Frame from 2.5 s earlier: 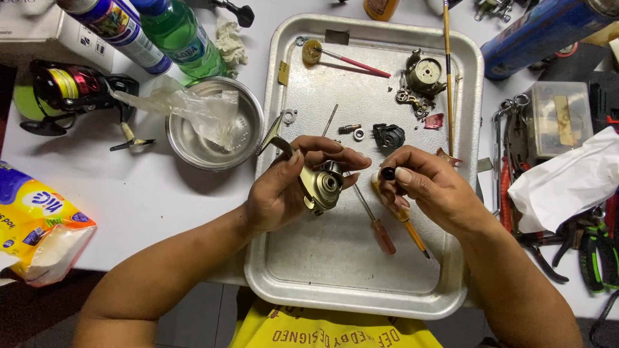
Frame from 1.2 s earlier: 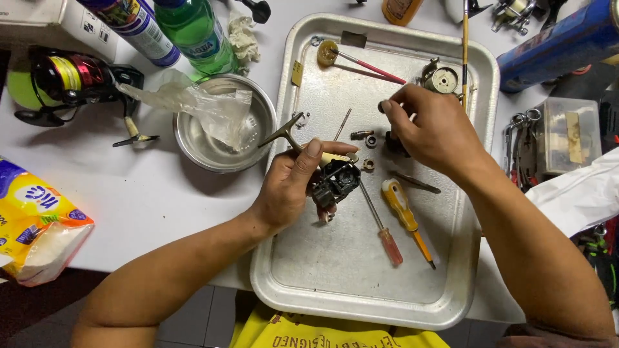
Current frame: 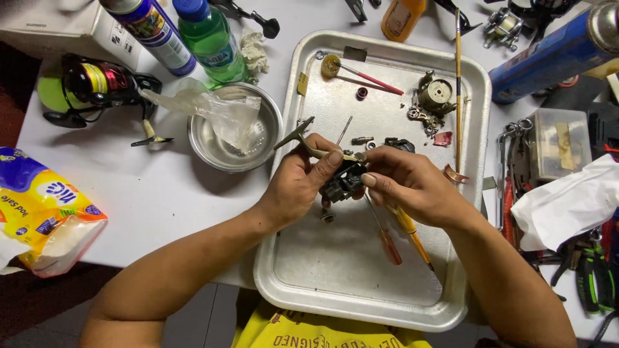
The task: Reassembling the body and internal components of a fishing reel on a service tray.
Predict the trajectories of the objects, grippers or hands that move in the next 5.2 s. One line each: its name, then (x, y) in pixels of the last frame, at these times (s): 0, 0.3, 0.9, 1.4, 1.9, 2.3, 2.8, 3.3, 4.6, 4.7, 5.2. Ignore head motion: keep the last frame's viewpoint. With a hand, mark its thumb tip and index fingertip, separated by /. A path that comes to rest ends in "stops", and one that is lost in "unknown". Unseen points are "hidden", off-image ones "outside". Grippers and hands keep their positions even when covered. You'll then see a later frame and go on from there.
gold and black fishing reel body: (337, 172) (358, 149) (360, 160) (349, 173) (322, 170) (317, 180) (303, 168) (322, 174) (311, 165) (311, 165) (322, 178)
red-handled screwdriver: (381, 228) (381, 228) (381, 228) (381, 228) (381, 228) (371, 219) (421, 196) (384, 209) (401, 224) (412, 240) (384, 242)
left hand: (338, 154)/(342, 158) (344, 165)/(352, 143) (329, 149)/(355, 143) (354, 192)/(355, 139) (323, 158)/(353, 154) (309, 158)/(351, 172) (294, 174)/(327, 151) (319, 188)/(349, 160) (292, 148)/(338, 153) (291, 149)/(340, 153) (305, 174)/(350, 168)
right hand: (373, 178)/(356, 164) (378, 167)/(367, 152) (359, 194)/(374, 183) (347, 216)/(357, 206) (365, 233)/(371, 205) (368, 234)/(394, 242) (434, 209)/(437, 205) (403, 221)/(390, 204) (411, 250)/(410, 233) (418, 264)/(417, 245) (381, 264)/(388, 243)

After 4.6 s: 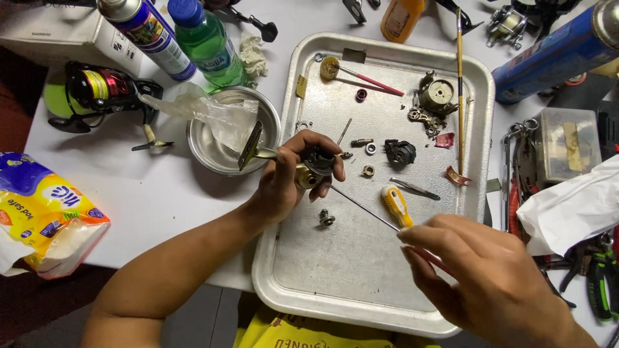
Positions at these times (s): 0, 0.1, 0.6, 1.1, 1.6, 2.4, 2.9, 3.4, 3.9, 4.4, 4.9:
gold and black fishing reel body: (306, 168) (306, 169) (317, 181) (318, 175) (324, 176) (332, 181) (335, 181) (335, 185) (335, 187) (337, 189) (341, 193)
red-handled screwdriver: (395, 228) (405, 245) (377, 246) (374, 238) (373, 246) (364, 242) (365, 246) (363, 249) (379, 271) (374, 257) (371, 253)
left hand: (285, 152)/(334, 156) (284, 153)/(335, 156) (297, 178)/(346, 171) (306, 175)/(344, 163) (311, 163)/(347, 166) (321, 171)/(357, 173) (321, 165)/(357, 172) (318, 165)/(363, 178) (321, 168)/(365, 181) (330, 175)/(368, 187) (334, 175)/(369, 192)
right hand: (407, 255)/(405, 237) (412, 270)/(411, 250) (375, 270)/(381, 248) (379, 260)/(385, 238) (383, 265)/(388, 244) (379, 254)/(380, 240) (379, 258)/(378, 242) (378, 261)/(376, 245) (398, 291)/(395, 268) (395, 265)/(393, 253) (386, 262)/(386, 250)

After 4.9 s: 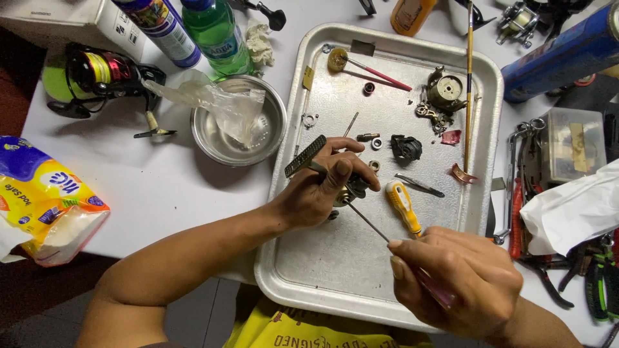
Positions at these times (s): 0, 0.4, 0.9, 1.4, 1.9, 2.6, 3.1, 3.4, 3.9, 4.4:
gold and black fishing reel body: (348, 187) (345, 185) (346, 186) (348, 188) (348, 189) (329, 181) (337, 201) (345, 193) stops
red-handled screwdriver: (393, 246) (409, 262) (411, 259) (405, 257) (408, 260) (462, 221) (446, 221) (452, 213) (522, 245) (474, 236)
left hand: (343, 168)/(376, 186) (341, 164)/(376, 183) (345, 166)/(378, 186) (347, 169)/(379, 187) (345, 168)/(380, 186) (330, 157)/(373, 120) (318, 165)/(391, 157) (346, 156)/(379, 189) (340, 168)/(382, 167) (347, 175)/(377, 171)
right hand: (395, 256)/(395, 244) (414, 278)/(417, 259) (415, 266)/(417, 256) (408, 270)/(403, 261) (407, 269)/(406, 261) (456, 206)/(435, 213) (348, 241)/(365, 235) (347, 237)/(363, 219) outside/(554, 236) (500, 239)/(468, 223)

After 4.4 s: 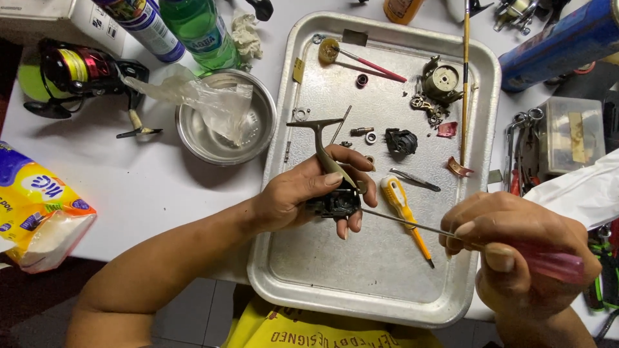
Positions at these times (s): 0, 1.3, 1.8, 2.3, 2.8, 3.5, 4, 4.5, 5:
red-handled screwdriver: (469, 241) (448, 175) (442, 212) (445, 184) (434, 176) (440, 187) (433, 176) (432, 176) (441, 179)
left hand: (338, 177)/(369, 171) (338, 175)/(350, 170) (340, 173)/(350, 166) (340, 176)/(351, 164) (338, 181)/(348, 168) (339, 178)/(351, 167) stops
right hand: (496, 246)/(463, 226) (481, 163)/(461, 166) (456, 209)/(438, 201) (468, 174)/(450, 175) (461, 162)/(441, 168) (469, 173)/(448, 180) (467, 159)/(447, 167) (460, 158)/(442, 169) (475, 163)/(451, 171)

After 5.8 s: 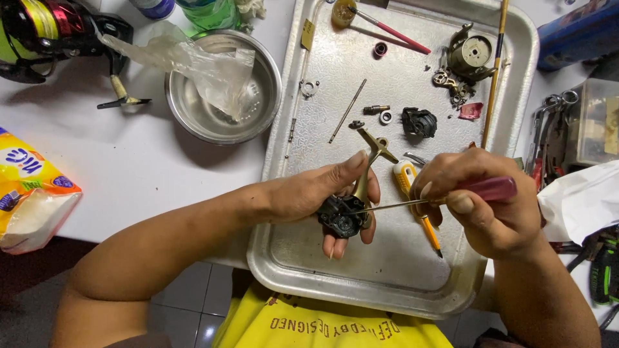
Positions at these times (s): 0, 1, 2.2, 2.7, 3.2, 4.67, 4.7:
gold and black fishing reel body: (348, 206) (339, 213) (360, 165) (359, 162) (357, 186) (355, 178) (355, 178)
red-handled screwdriver: (432, 200) (433, 166) (476, 142) (471, 165) (465, 162) (429, 150) (428, 150)
left hand: (358, 156)/(373, 201) (352, 149)/(360, 224) (348, 131)/(378, 155) (346, 134)/(376, 151) (351, 142)/(368, 190) (351, 134)/(364, 179) (351, 133)/(363, 179)
right hand: (457, 198)/(431, 193) (477, 142)/(445, 153) (531, 126)/(490, 123) (503, 165)/(481, 152) (496, 161)/(483, 145) (456, 129)/(442, 140) (455, 129)/(442, 141)

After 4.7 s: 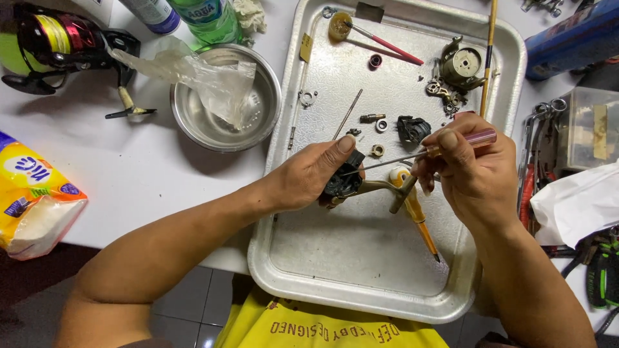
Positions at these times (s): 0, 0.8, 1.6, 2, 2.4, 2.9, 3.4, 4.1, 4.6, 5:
gold and black fishing reel body: (352, 183) (348, 181) (345, 161) (336, 126) (344, 127) (363, 138) (369, 153) (362, 138) (367, 166) (369, 171)
red-handled screwdriver: (422, 155) (403, 164) (510, 118) (417, 141) (386, 177) (380, 179) (385, 179) stops
left hand: (348, 140)/(361, 183) (347, 134)/(359, 183) (328, 132)/(358, 158) (296, 107)/(341, 112) (314, 119)/(347, 109) (347, 141)/(364, 127) (356, 159)/(373, 144) (335, 126)/(363, 114) (342, 132)/(375, 150) (346, 142)/(379, 161)
right hand: (446, 135)/(435, 147) (422, 165)/(412, 157) (551, 113)/(531, 112) (435, 149)/(422, 133) (394, 186)/(382, 170) (381, 183)/(381, 167) (376, 175)/(376, 174) (377, 201)/(374, 193) (442, 140)/(436, 121) (436, 141)/(422, 136)

